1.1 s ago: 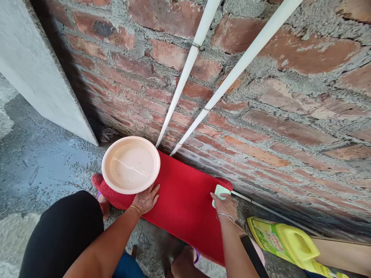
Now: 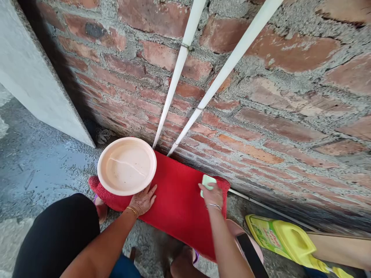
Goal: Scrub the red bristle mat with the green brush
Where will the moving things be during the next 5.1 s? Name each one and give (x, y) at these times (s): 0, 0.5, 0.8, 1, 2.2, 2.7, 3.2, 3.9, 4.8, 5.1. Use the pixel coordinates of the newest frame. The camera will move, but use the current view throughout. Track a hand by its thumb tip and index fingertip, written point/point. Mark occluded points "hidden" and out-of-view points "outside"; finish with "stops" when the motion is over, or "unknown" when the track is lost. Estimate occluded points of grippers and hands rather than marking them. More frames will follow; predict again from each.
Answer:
light green scrub brush: (208, 185) (168, 170) (216, 194) (214, 194) (196, 189) (176, 182) (185, 181) (197, 180) (158, 169) (172, 183)
left hand: (154, 195)/(156, 185) (154, 195)/(156, 184) (154, 195)/(156, 185) (154, 195)/(156, 185) (154, 195)/(156, 185) (153, 195)/(156, 185) (154, 196)/(156, 185) (154, 195)/(156, 185) (144, 197)/(149, 190) (139, 198)/(145, 190)
right hand: (199, 184)/(206, 184) (162, 175)/(167, 171) (206, 192)/(215, 194) (203, 190)/(210, 192) (188, 188)/(193, 188) (170, 187)/(175, 184) unknown

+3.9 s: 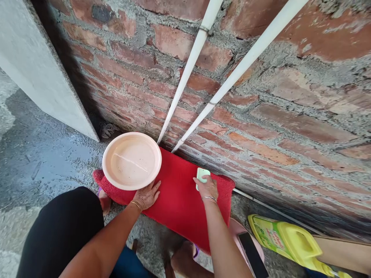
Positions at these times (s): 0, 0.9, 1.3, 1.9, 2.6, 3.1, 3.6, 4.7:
light green scrub brush: (202, 178) (163, 165) (177, 180) (180, 193) (171, 197) (157, 198) (142, 201) (191, 235)
left hand: (158, 191)/(160, 181) (148, 193)/(153, 186) (143, 193)/(149, 186) (139, 193)/(146, 186) (133, 192)/(140, 185) (133, 191)/(140, 184) (133, 190)/(139, 184) (140, 194)/(146, 189)
right hand: (195, 178)/(201, 177) (156, 172)/(159, 169) (169, 180)/(176, 180) (171, 192)/(177, 194) (161, 196)/(168, 197) (148, 201)/(155, 200) (134, 210)/(142, 205) (181, 234)/(188, 240)

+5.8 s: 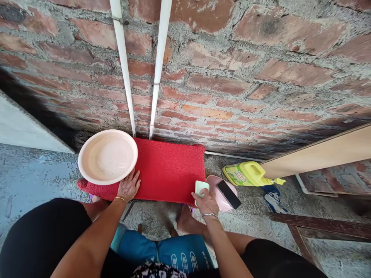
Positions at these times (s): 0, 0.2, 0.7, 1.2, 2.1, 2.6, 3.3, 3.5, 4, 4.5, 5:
light green scrub brush: (201, 191) (173, 191) (187, 188) (171, 178) (167, 173) (188, 178) (195, 185) (187, 179) (165, 168) (177, 169) (162, 160)
right hand: (192, 193)/(197, 194) (170, 198)/(173, 196) (182, 193)/(186, 192) (169, 186)/(172, 181) (165, 180)/(168, 174) (183, 182)/(189, 180) (188, 186)/(194, 185) (181, 182)/(186, 181) (162, 175)/(166, 171) (172, 173)/(178, 171) (158, 165)/(163, 162)

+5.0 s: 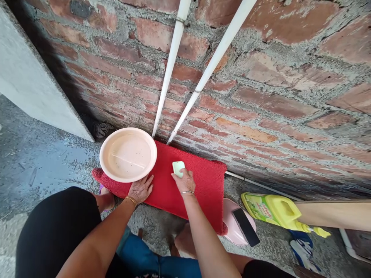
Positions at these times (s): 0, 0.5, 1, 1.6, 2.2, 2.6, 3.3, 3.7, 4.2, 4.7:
light green scrub brush: (179, 169) (204, 178) (169, 165) (212, 183) (187, 163) (215, 178) (201, 162) (220, 180) (180, 185) (204, 201)
right hand: (173, 174)/(179, 171) (194, 179)/(201, 180) (168, 174)/(170, 166) (204, 184)/(212, 184) (182, 170)/(186, 165) (206, 175)/(212, 175) (195, 168)/(200, 164) (211, 180)/(219, 181) (177, 192)/(180, 186) (195, 202)/(201, 201)

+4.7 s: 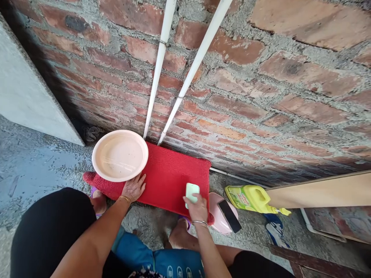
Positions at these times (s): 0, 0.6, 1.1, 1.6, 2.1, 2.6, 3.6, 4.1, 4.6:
light green scrub brush: (192, 194) (200, 207) (173, 205) (198, 214) (166, 190) (210, 205) (206, 202) (161, 187) (171, 190)
right hand: (185, 195)/(190, 194) (194, 210)/(199, 211) (169, 213)/(172, 210) (192, 220)/(198, 223) (164, 198)/(166, 194) (201, 204)/(205, 206) (197, 200)/(202, 202) (159, 195)/(161, 191) (168, 197)/(170, 194)

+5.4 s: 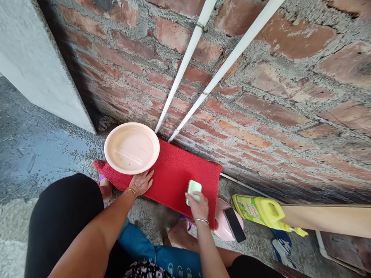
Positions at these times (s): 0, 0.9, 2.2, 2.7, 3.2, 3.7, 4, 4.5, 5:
light green scrub brush: (194, 192) (201, 192) (204, 183) (178, 162) (182, 158) (213, 179) (167, 147) (195, 156) (215, 170)
right hand: (187, 193)/(191, 194) (194, 192)/(199, 193) (196, 183)/(202, 185) (173, 164)/(177, 163) (176, 162)/(180, 160) (205, 175)/(210, 178) (162, 152)/(166, 149) (190, 159)/(194, 158) (206, 168)/(210, 169)

